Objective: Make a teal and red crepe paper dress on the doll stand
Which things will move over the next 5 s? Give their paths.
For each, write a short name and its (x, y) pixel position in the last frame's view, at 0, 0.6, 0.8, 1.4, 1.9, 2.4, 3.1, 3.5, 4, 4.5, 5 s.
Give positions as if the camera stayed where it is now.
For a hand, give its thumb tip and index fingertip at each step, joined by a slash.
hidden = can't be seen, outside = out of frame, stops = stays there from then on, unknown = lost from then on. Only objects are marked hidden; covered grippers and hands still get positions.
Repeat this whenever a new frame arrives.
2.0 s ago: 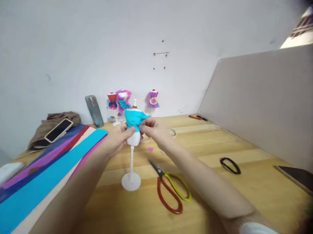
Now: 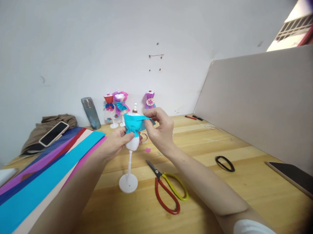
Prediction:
white doll stand with teal crepe paper bodice: (133, 140) (131, 139) (131, 140) (131, 143) (130, 141) (124, 128) (131, 128) (134, 131) (130, 133) (130, 132) (132, 134)
left hand: (137, 132)/(139, 135) (132, 132)/(136, 133) (130, 134)/(137, 134) (130, 138)/(137, 138) (132, 138)/(137, 136) (128, 127)/(125, 130) (131, 130)/(136, 126) (129, 128)/(132, 125) (129, 126)/(124, 126) (130, 125)/(131, 129) (133, 127)/(133, 130)
right hand: (148, 119)/(145, 120) (147, 118)/(145, 119) (143, 122)/(142, 122) (142, 125)/(140, 124) (138, 127)/(136, 124) (131, 130)/(126, 127) (132, 129)/(129, 124) (136, 125)/(140, 131) (133, 126)/(130, 129) (132, 127)/(129, 129) (140, 123)/(141, 114)

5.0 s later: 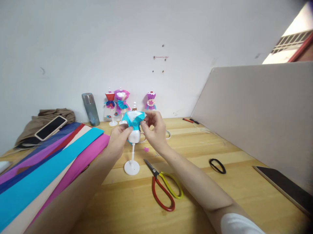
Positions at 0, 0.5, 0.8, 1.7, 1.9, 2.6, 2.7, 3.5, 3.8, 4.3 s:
white doll stand with teal crepe paper bodice: (134, 133) (136, 135) (137, 136) (134, 134) (134, 133) (133, 130) (133, 130) (137, 134) (137, 134) (129, 129)
right hand: (142, 123)/(144, 114) (145, 119)/(144, 121) (146, 119)/(144, 122) (152, 116)/(148, 114) (152, 116)/(149, 114) (145, 123)/(144, 127) (147, 123)/(145, 126) (149, 121)/(146, 123) (150, 119)/(147, 122) (136, 126)/(138, 130)

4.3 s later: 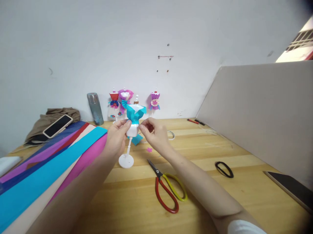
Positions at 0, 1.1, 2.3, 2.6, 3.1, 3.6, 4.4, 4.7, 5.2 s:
white doll stand with teal crepe paper bodice: (133, 128) (137, 133) (139, 134) (138, 134) (139, 134) (139, 134) (133, 167) (133, 177) (129, 171)
left hand: (134, 120)/(131, 122) (139, 125)/(137, 125) (144, 128)/(137, 125) (144, 127)/(137, 126) (143, 126)/(137, 126) (143, 127)/(137, 126) (104, 110)/(103, 103) (117, 114)/(118, 111) (124, 119)/(127, 118)
right hand: (140, 125)/(142, 130) (139, 126)/(145, 131) (140, 127)/(144, 131) (140, 127)/(145, 131) (140, 126)/(145, 131) (139, 126)/(144, 130) (136, 164)/(142, 165) (134, 176)/(139, 174) (128, 166)/(129, 170)

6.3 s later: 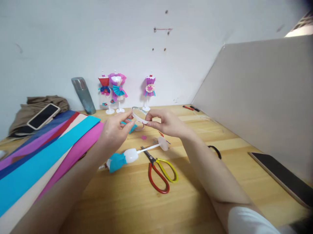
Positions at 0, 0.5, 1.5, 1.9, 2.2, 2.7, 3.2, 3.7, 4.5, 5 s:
white tape roll: (140, 116) (138, 117) (139, 121) (138, 122) (133, 121) (132, 126) (134, 128) (133, 113) (122, 100) (121, 96)
short white tape strip: hidden hidden hidden hidden hidden hidden hidden hidden (144, 109) (133, 114)
left hand: (135, 122)/(137, 114) (130, 118)/(130, 122) (133, 118)/(128, 123) (131, 119)/(125, 122) (122, 117)/(115, 120) (125, 122)/(119, 126) (128, 124)/(124, 127) (128, 117)/(120, 122) (100, 103)/(97, 106) (103, 102)/(100, 102)
right hand: (145, 123)/(147, 126) (144, 125)/(145, 127) (149, 115)/(145, 120) (148, 112)/(145, 120) (148, 115)/(141, 122) (141, 131)/(147, 131) (144, 131)/(148, 134) (149, 119)/(144, 111) (151, 111)/(153, 116) (148, 132)/(153, 134)

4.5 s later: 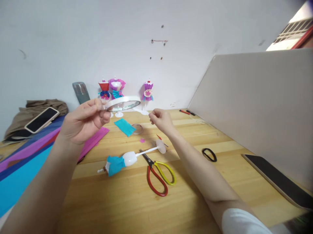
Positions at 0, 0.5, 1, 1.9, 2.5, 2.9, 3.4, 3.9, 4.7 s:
scissors with red and yellow handles: (156, 169) (156, 169) (160, 173) (162, 145) (158, 187) (149, 185) stops
white tape roll: (123, 104) (122, 100) (120, 97) (145, 120) (135, 107) (133, 107) (132, 109) (133, 110) (134, 129)
short white tape strip: (142, 112) (132, 117) (132, 117) (132, 117) (132, 117) (132, 117) (141, 139) (157, 131) hidden
left hand: (102, 107)/(100, 109) (104, 105)/(102, 106) (101, 105)/(101, 103) (129, 124)/(126, 126) (114, 112)/(112, 115) (115, 112)/(113, 113) (116, 114)/(112, 116) (119, 113)/(113, 116) (130, 124)/(126, 127)
right hand: (149, 115)/(151, 119) (147, 135)/(151, 136) (168, 181)/(164, 177) (164, 135)/(149, 141) (161, 194)/(152, 188) (149, 157)/(147, 158) (141, 133)/(138, 135) (159, 126)/(159, 127) (142, 130)/(138, 130)

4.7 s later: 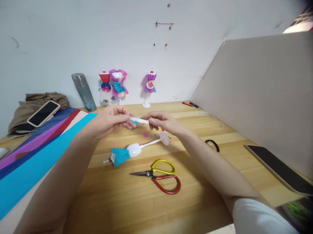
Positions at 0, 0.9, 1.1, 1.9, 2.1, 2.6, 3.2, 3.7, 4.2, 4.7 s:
scissors with red and yellow handles: (157, 175) (155, 175) (160, 170) (155, 137) (154, 132) (152, 131) (149, 130) (156, 142) (161, 177) (162, 177)
white tape roll: (139, 121) (137, 113) (138, 113) (144, 112) (149, 116) (148, 114) (147, 113) (133, 106) (138, 112) (146, 132)
left hand: (135, 116)/(131, 119) (131, 111)/(129, 113) (130, 110)/(129, 112) (136, 113)/(131, 116) (139, 116)/(136, 117) (140, 116)/(135, 118) (141, 117)/(135, 119) (129, 109)/(125, 111) (132, 114)/(127, 117) (140, 137)/(134, 136)
right hand: (146, 121)/(142, 123) (168, 181)/(150, 165) (174, 179)/(152, 167) (156, 127)/(140, 139) (154, 123)/(138, 134) (149, 123)/(139, 133) (145, 124)/(138, 134) (152, 142)/(143, 145) (164, 171)/(162, 172) (160, 133)/(150, 135)

